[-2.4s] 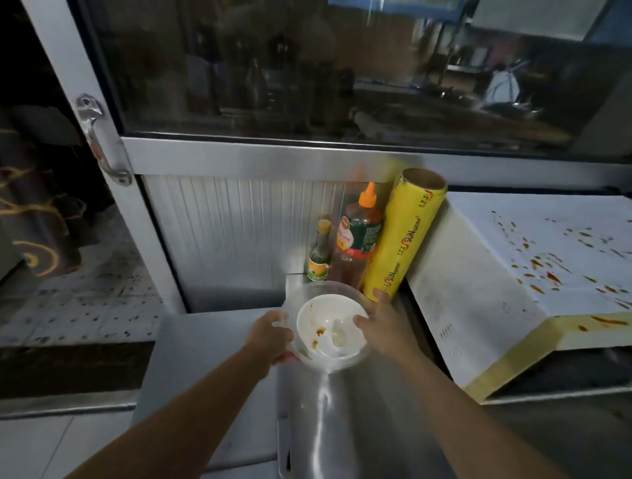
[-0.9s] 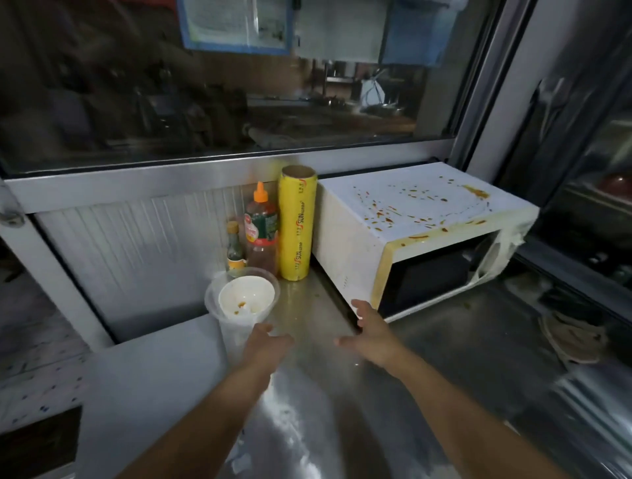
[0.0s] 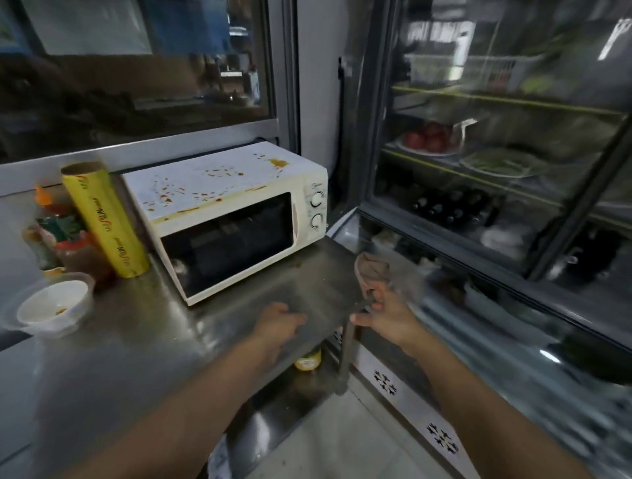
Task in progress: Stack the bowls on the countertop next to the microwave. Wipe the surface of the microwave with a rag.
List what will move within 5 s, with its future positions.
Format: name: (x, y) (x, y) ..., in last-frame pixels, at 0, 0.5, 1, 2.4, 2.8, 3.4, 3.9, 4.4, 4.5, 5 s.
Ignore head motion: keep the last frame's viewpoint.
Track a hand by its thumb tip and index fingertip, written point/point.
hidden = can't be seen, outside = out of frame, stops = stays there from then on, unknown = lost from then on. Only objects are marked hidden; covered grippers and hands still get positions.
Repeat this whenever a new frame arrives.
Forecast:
brown rag: (371, 273) (371, 273) (373, 272) (314, 215) (287, 208) (280, 199) (299, 154) (290, 167) (289, 169) (259, 159)
left hand: (304, 311)/(287, 303) (342, 275)/(332, 272) (340, 266)/(334, 260) (294, 192)/(300, 195) (250, 184)/(257, 183) (257, 184)/(250, 190) (273, 150)/(273, 146) (250, 162)/(243, 155) (248, 161)/(241, 155) (239, 170)/(227, 163)
right hand: (349, 319)/(360, 285) (385, 282)/(392, 265) (379, 266)/(388, 258) (327, 188)/(323, 190) (295, 168)/(286, 174) (287, 166)/(290, 166) (300, 127)/(296, 121) (276, 165)/(268, 156) (276, 172)/(266, 164) (252, 155)/(238, 157)

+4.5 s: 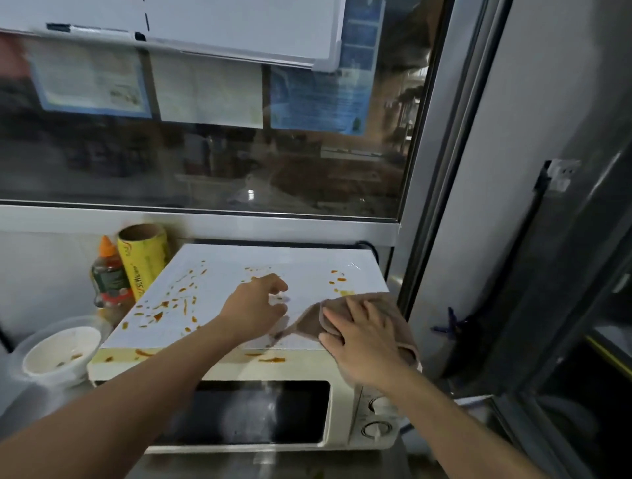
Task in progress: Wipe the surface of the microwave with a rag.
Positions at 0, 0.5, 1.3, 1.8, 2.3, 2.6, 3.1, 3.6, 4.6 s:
brown rag: (357, 324) (335, 278) (324, 298) (261, 293) (246, 289) (251, 267) (229, 273) (225, 301) (180, 356)
left hand: (285, 299)/(286, 282) (281, 296)/(276, 278) (275, 296)/(264, 261) (228, 305)/(218, 279) (216, 294)/(204, 262) (169, 290)/(159, 264) (155, 303)/(145, 273) (139, 349)/(127, 301) (113, 385)/(103, 321)
right hand: (322, 331)/(321, 304) (317, 277)/(301, 270) (311, 300)/(291, 288) (237, 296)/(219, 282) (217, 290)/(203, 278) (232, 258)/(224, 247) (212, 265)/(202, 253) (206, 293)/(193, 279) (166, 367)/(151, 341)

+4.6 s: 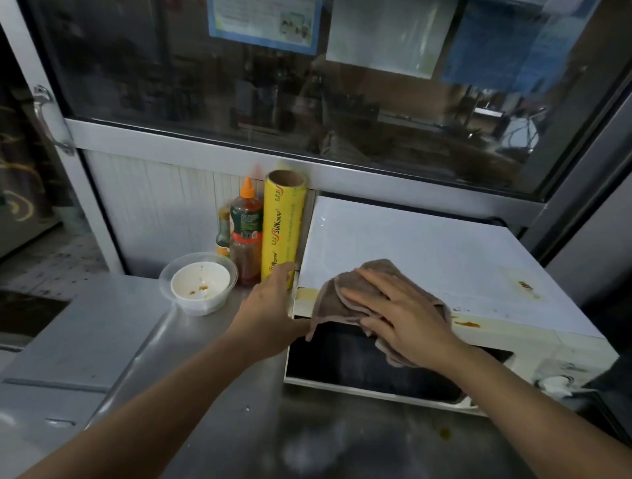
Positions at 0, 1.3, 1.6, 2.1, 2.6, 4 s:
brown rag: (375, 306) (497, 321) (566, 342) (579, 355) outside (458, 401)
left hand: (316, 323)/(294, 262) (421, 304)/(408, 280) (471, 326)/(468, 298) (459, 327)/(464, 299) (601, 367)/(581, 355) (284, 322)/(311, 329)
right hand: (361, 315)/(344, 288) (474, 330)/(458, 295) (564, 354)/(563, 316) (586, 370)/(584, 326) outside (627, 326)/(603, 325)

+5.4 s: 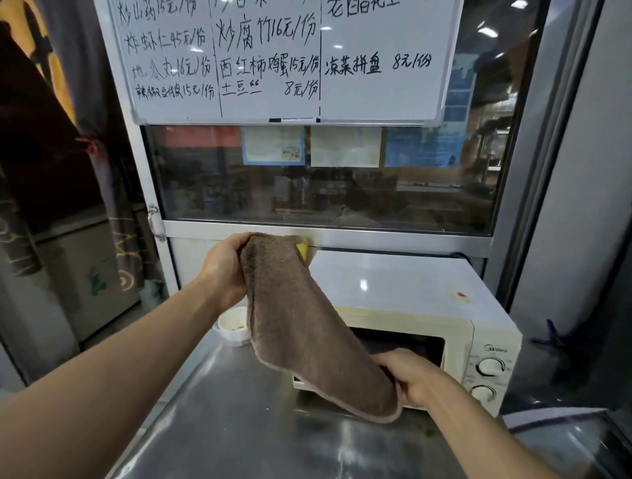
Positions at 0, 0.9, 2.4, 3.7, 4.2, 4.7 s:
brown rag: (306, 326) (346, 317) (359, 317) (473, 318) (438, 315) (472, 303)
left hand: (254, 234)/(271, 238) (263, 256)/(269, 262) (373, 284)/(372, 277) (405, 295)/(406, 292) (394, 295)/(401, 291) (403, 274)/(402, 271)
right hand: (356, 368)/(358, 373) (434, 312)/(441, 299) (371, 272)/(358, 272) (473, 326)/(458, 299) (436, 326)/(426, 300) (467, 299)/(473, 283)

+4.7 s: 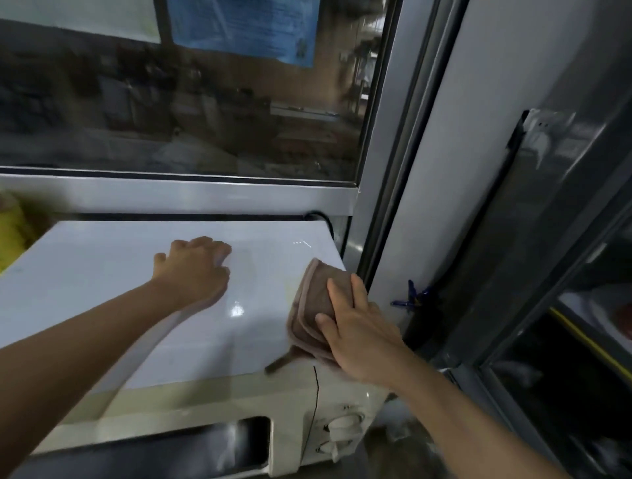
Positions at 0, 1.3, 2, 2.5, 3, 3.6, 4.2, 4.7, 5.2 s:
brown rag: (324, 311) (277, 254) (227, 274) (148, 273) (125, 245) (119, 248) (66, 262) (35, 279) outside
left hand: (222, 264)/(225, 255) (146, 250)/(162, 234) (96, 262)/(116, 237) (75, 272)/(89, 240) (37, 326)/(55, 277) outside outside outside outside
right hand: (316, 310)/(327, 273) (266, 241)/(261, 233) (212, 273)/(200, 246) (123, 276)/(101, 248) (108, 236)/(98, 216) (105, 235)/(82, 219) (53, 255)/(26, 241) (14, 270)/(7, 271) outside

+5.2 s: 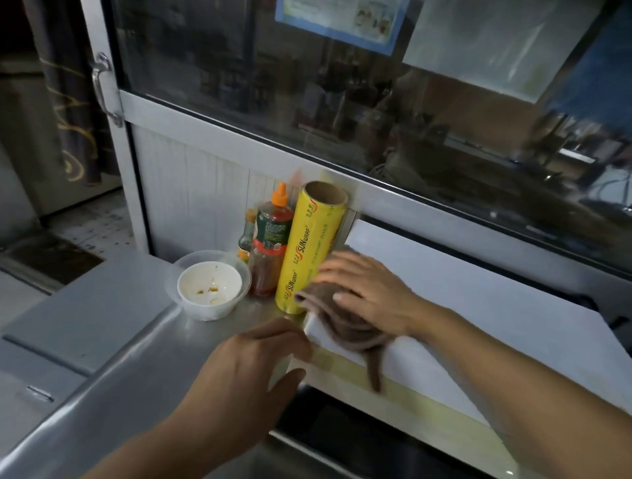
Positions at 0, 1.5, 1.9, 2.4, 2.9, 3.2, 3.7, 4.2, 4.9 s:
brown rag: (344, 311) (386, 347) (491, 351) (421, 387) outside outside outside outside (328, 373)
left hand: (310, 379)/(322, 356) (323, 344)/(329, 314) (316, 350)/(339, 328) (306, 343)/(338, 326) (443, 389)/(457, 378) (479, 411)/(474, 385) (459, 390)/(469, 376) (365, 385)/(371, 370) (246, 362)/(282, 325)
right hand: (328, 291)/(313, 277) (357, 332)/(352, 287) (477, 336)/(469, 300) (381, 377)/(381, 320) outside/(616, 446) outside outside outside (295, 392)/(284, 337)

